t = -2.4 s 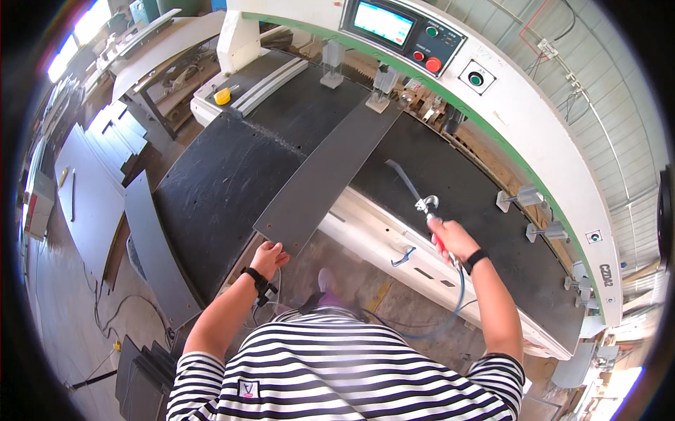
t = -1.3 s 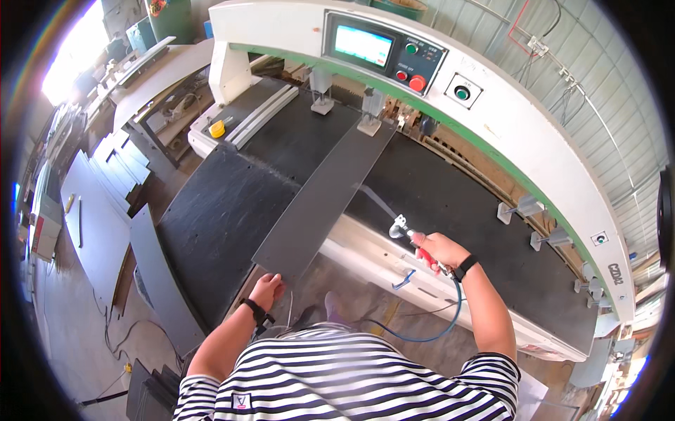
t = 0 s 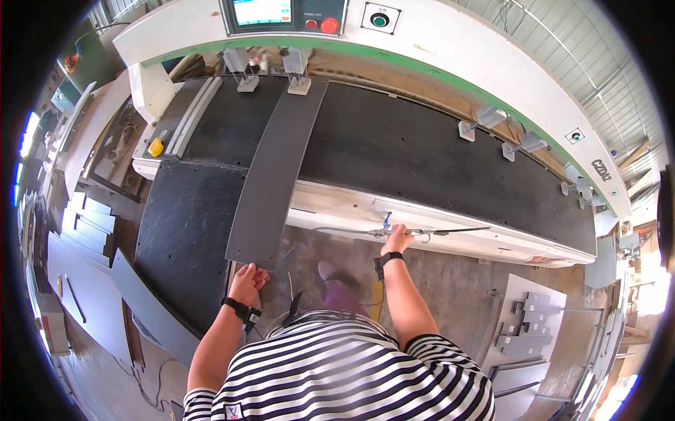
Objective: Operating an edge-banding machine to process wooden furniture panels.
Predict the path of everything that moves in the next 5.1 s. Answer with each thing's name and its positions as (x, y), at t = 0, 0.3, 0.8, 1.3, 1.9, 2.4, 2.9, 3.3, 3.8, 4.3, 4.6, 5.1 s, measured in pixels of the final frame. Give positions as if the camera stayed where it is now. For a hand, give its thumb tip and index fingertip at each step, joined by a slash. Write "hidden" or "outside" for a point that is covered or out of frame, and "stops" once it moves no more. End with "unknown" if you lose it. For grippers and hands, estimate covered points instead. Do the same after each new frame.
air blow gun with red trigger and long nozzle: (409, 232) (387, 231) stops
dark gray drilled wooden panel: (272, 168) (271, 167) (283, 170) (330, 179) (404, 161) (419, 150) stops
dark gray drilled wooden panel: (151, 314) (151, 314) (151, 314) (151, 314) (151, 314) (149, 311) (162, 317) (162, 312) (236, 223) (270, 161) (277, 143) (278, 140)
left hand: (252, 262)/(256, 266) (253, 264)/(255, 265) (250, 276)/(249, 270) (247, 263)/(246, 252) (319, 176)/(318, 168) (223, 333)/(197, 339) (210, 361)/(213, 362) (223, 346)/(227, 350) (239, 307)/(243, 310) (250, 244)/(255, 244) (260, 220)/(264, 222) (259, 214)/(265, 216)
right hand: (401, 222)/(404, 225) (395, 222)/(389, 229) (382, 228)/(382, 229) (383, 229)/(391, 235) (374, 241)/(371, 243) (312, 239)/(311, 241) (218, 307)/(221, 306) (222, 313)/(226, 310) (264, 261)/(266, 270) (283, 178)/(285, 159) (287, 154)/(291, 134) (289, 149)/(292, 129)

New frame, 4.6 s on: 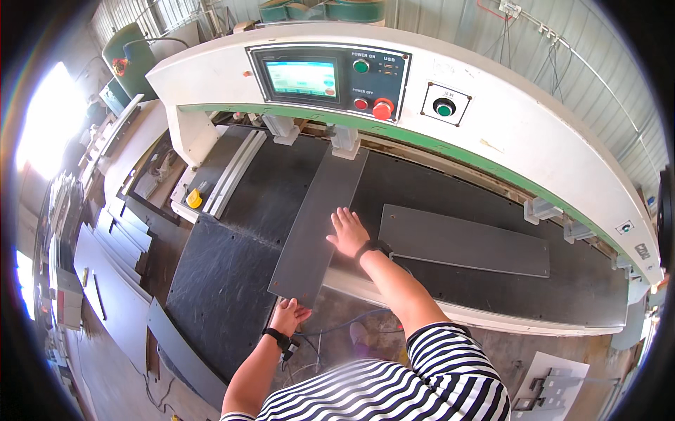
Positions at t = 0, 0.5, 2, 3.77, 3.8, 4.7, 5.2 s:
dark gray drilled wooden panel: (184, 355) (184, 355) (184, 355) (208, 304) stops
left hand: (295, 295)/(300, 297) (295, 288)/(301, 290) (264, 397)/(272, 397) (228, 377)/(205, 372) (227, 378)/(205, 372) unknown
right hand: (330, 234)/(335, 211) (332, 228)/(337, 205) (349, 249)/(349, 249) (326, 308)/(329, 310) (324, 304)/(327, 307) (319, 278)/(315, 281) (317, 278)/(316, 279)

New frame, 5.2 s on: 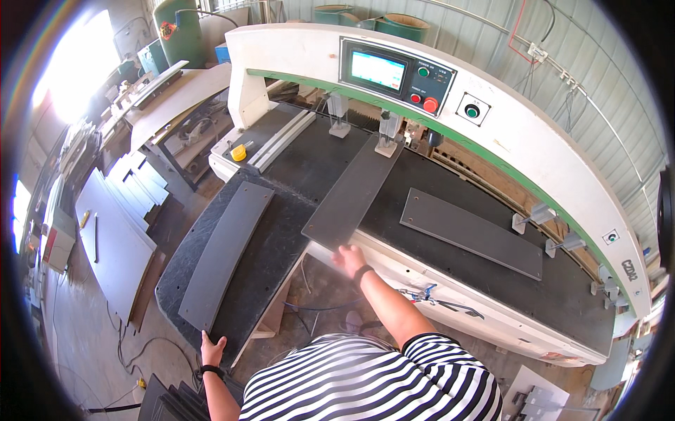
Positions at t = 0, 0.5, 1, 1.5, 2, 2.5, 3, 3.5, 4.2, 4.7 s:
dark gray drilled wooden panel: (354, 189) (354, 189) (354, 189) (354, 189) (356, 192) (342, 226) (382, 259) (317, 240) (361, 194) (361, 197)
left hand: (223, 337)/(201, 328) (223, 335)/(201, 327) (222, 336)/(201, 328) (222, 334)/(199, 330) (219, 336)/(206, 328) (226, 290)/(224, 285) (282, 216)/(291, 218) (262, 308)/(262, 298) (336, 255)/(339, 253) (321, 256)/(324, 262)
right hand: (340, 244)/(338, 246) (339, 245)/(340, 244) (337, 245)/(338, 243) (334, 247)/(335, 243) (332, 243)/(336, 241) (343, 272)/(342, 262) (475, 280)/(465, 271) (364, 197)/(372, 181) (364, 198)/(375, 181) (407, 151)/(412, 147)

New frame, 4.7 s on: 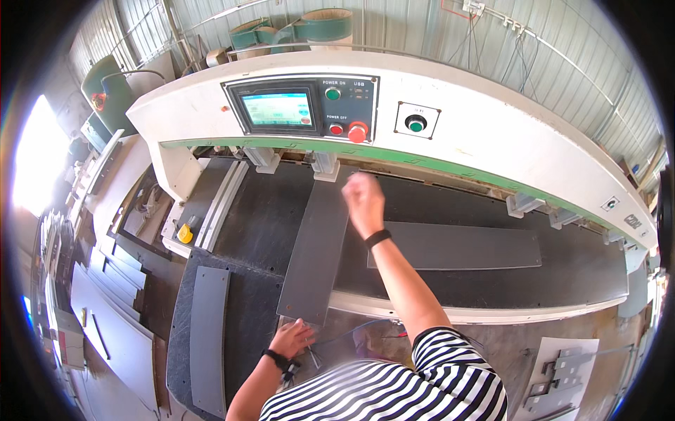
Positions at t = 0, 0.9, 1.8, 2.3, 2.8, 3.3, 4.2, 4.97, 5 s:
air blow gun with red trigger and long nozzle: (418, 331) (418, 331) (427, 330) (311, 354) (254, 367) (245, 354) (265, 310) (256, 392) (256, 390)
left hand: (301, 319)/(307, 321) (219, 414)/outside (210, 370)/(196, 362) (302, 365)/(297, 332) (245, 383)/(263, 386) (238, 371)/(237, 370) (254, 329)/(247, 334) (242, 406)/(242, 412) (245, 406)/(245, 411)
right hand: (358, 187)/(364, 179) (334, 253)/(335, 255) (436, 314)/(432, 316) (346, 330)/(337, 334) (317, 315)/(326, 290) (330, 299)/(340, 297) (327, 302)/(331, 309) (331, 297)/(330, 302) (331, 297)/(329, 301)

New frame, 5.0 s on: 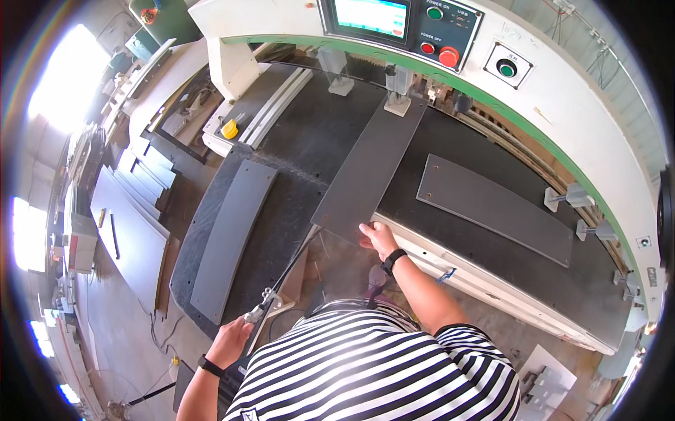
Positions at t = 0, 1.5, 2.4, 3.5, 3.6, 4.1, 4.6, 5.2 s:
air blow gun with red trigger and long nozzle: (264, 304) (309, 283) (326, 279) (256, 371) (250, 386) (241, 371) (226, 368) (248, 290)
dark gray drilled wooden panel: (371, 168) (372, 163) (435, 222) (506, 236) stops
dark gray drilled wooden panel: (230, 239) (230, 239) (230, 239) (230, 239) (229, 238) (222, 234) (223, 234) (303, 224)
left hand: (247, 320)/(245, 326) (288, 300)/(284, 300) (300, 294)/(296, 296) (255, 391)/(263, 397) (259, 406)/(267, 409) (243, 391)/(249, 392) (233, 383)/(240, 386) (265, 302)/(263, 301)
right hand: (364, 221)/(361, 226) (358, 205)/(357, 203) (419, 270)/(418, 262) (255, 234)/(247, 218) (237, 250)/(223, 230) (231, 257)/(206, 243) (228, 262)/(203, 235) (317, 250)/(285, 223)

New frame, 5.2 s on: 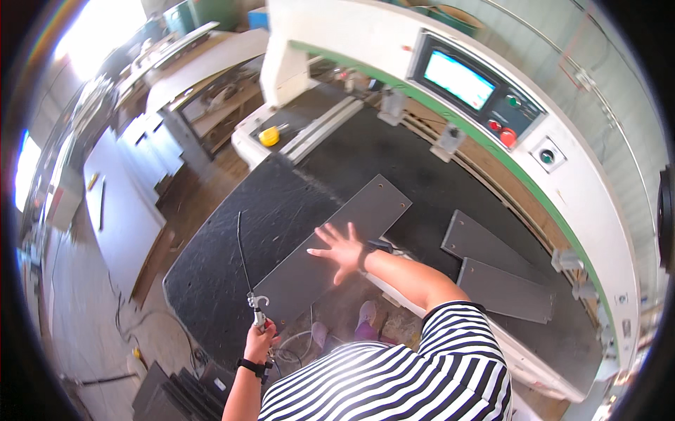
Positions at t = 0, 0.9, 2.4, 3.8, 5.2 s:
air blow gun with red trigger and long nozzle: (257, 308) (351, 264) (294, 291) (358, 224) (331, 270)
dark gray drilled wooden panel: (329, 253) (400, 204) stops
left hand: (274, 324)/(272, 323) (365, 278)/(363, 277) (294, 309)/(283, 305) (359, 236)/(342, 236) (323, 282)/(314, 277)
right hand: (340, 281)/(312, 248) (395, 203)/(402, 183) (440, 251)/(443, 252) (375, 262)/(376, 262) (374, 262)/(373, 262)

